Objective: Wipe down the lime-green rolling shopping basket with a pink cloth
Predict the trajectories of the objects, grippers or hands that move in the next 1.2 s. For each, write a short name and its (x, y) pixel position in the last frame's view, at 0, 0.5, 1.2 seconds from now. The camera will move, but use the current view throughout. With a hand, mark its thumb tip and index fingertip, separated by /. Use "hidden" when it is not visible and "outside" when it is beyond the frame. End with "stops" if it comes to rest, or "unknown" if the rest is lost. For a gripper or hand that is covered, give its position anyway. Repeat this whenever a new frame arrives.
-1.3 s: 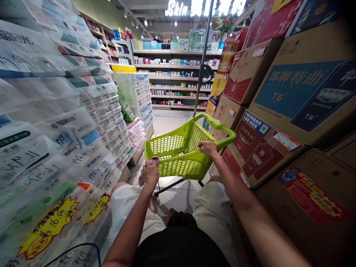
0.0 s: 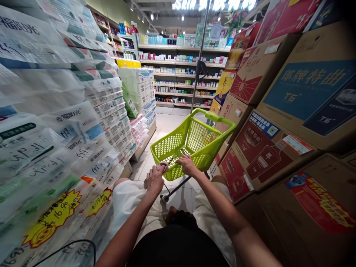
pink cloth: (160, 168) (156, 157) (152, 156)
left hand: (157, 177)/(163, 168) (152, 160)/(157, 155) (150, 163)/(153, 155)

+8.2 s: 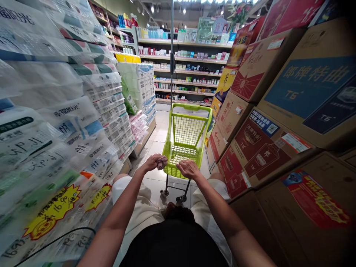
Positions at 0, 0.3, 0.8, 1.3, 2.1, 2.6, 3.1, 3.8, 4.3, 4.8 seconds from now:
lime-green rolling shopping basket: (185, 145) (185, 144) (183, 144) (181, 145) (182, 143) (181, 144) (180, 146) (178, 145) (175, 146) (174, 147)
pink cloth: (162, 162) (161, 155) (167, 175) (166, 173) (164, 168) (167, 159) (167, 154) (166, 153) (160, 157) (156, 150)
left hand: (157, 164)/(164, 162) (157, 156)/(163, 155) (168, 177)/(167, 170) unknown
right hand: (176, 165)/(180, 169) (177, 165)/(181, 168) (177, 163)/(181, 167) (174, 164)/(178, 167) (176, 165)/(181, 168) (187, 163)/(190, 169) (188, 164)/(190, 170) (186, 164)/(188, 170) stops

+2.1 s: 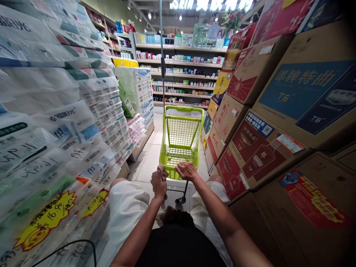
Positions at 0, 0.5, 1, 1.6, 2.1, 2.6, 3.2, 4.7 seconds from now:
lime-green rolling shopping basket: (180, 146) (180, 147) (178, 148) (177, 148) (174, 149) (172, 150) (172, 152) (169, 151)
pink cloth: (163, 172) (166, 162) (166, 157) (165, 156) (158, 160) (155, 153) (160, 154) (164, 161)
left hand: (159, 180)/(159, 170) (162, 171)/(168, 161) (164, 163)/(167, 153) (162, 163)/(166, 153) (165, 159)/(168, 157) (158, 159)/(156, 148) (163, 157)/(165, 155) (167, 161)/(169, 161)
right hand: (174, 168)/(179, 171) (186, 166)/(189, 172) (187, 167)/(189, 173) (184, 167)/(187, 173) (184, 167)/(187, 173) (184, 169)/(187, 175) stops

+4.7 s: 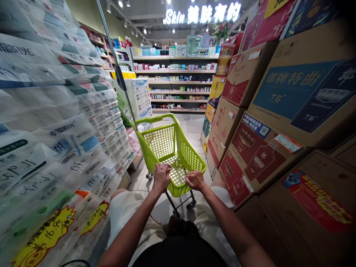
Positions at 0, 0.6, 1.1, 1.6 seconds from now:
right hand: (186, 178)/(189, 182) (183, 173)/(185, 179) (173, 180)/(175, 183) (187, 176)/(188, 179)

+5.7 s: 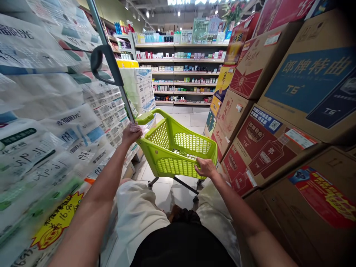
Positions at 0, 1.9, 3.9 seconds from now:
lime-green rolling shopping basket: (174, 148) (177, 148) (168, 155)
pink cloth: (136, 129) (151, 139) (162, 117)
left hand: (141, 132)/(137, 128) (155, 144)/(154, 138) (164, 120)/(166, 118)
right hand: (195, 165)/(197, 163) (186, 163)/(185, 159) (188, 143)/(186, 143)

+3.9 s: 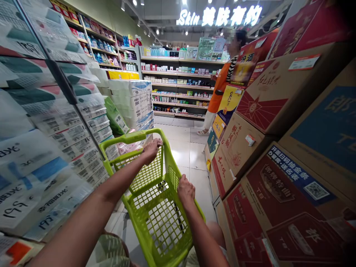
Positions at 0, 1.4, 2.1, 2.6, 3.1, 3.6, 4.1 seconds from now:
lime-green rolling shopping basket: (156, 199) (150, 203) (151, 202) (152, 201) (152, 200) (149, 204) (151, 201)
pink cloth: (155, 142) (144, 164) (128, 166) (148, 160) (142, 165) (143, 167) (148, 170)
left hand: (157, 146)/(160, 143) (147, 169)/(155, 167) (126, 176)/(122, 178) (147, 167)/(148, 169) (142, 174)/(140, 177) (143, 176)/(142, 177) (150, 174)/(152, 174)

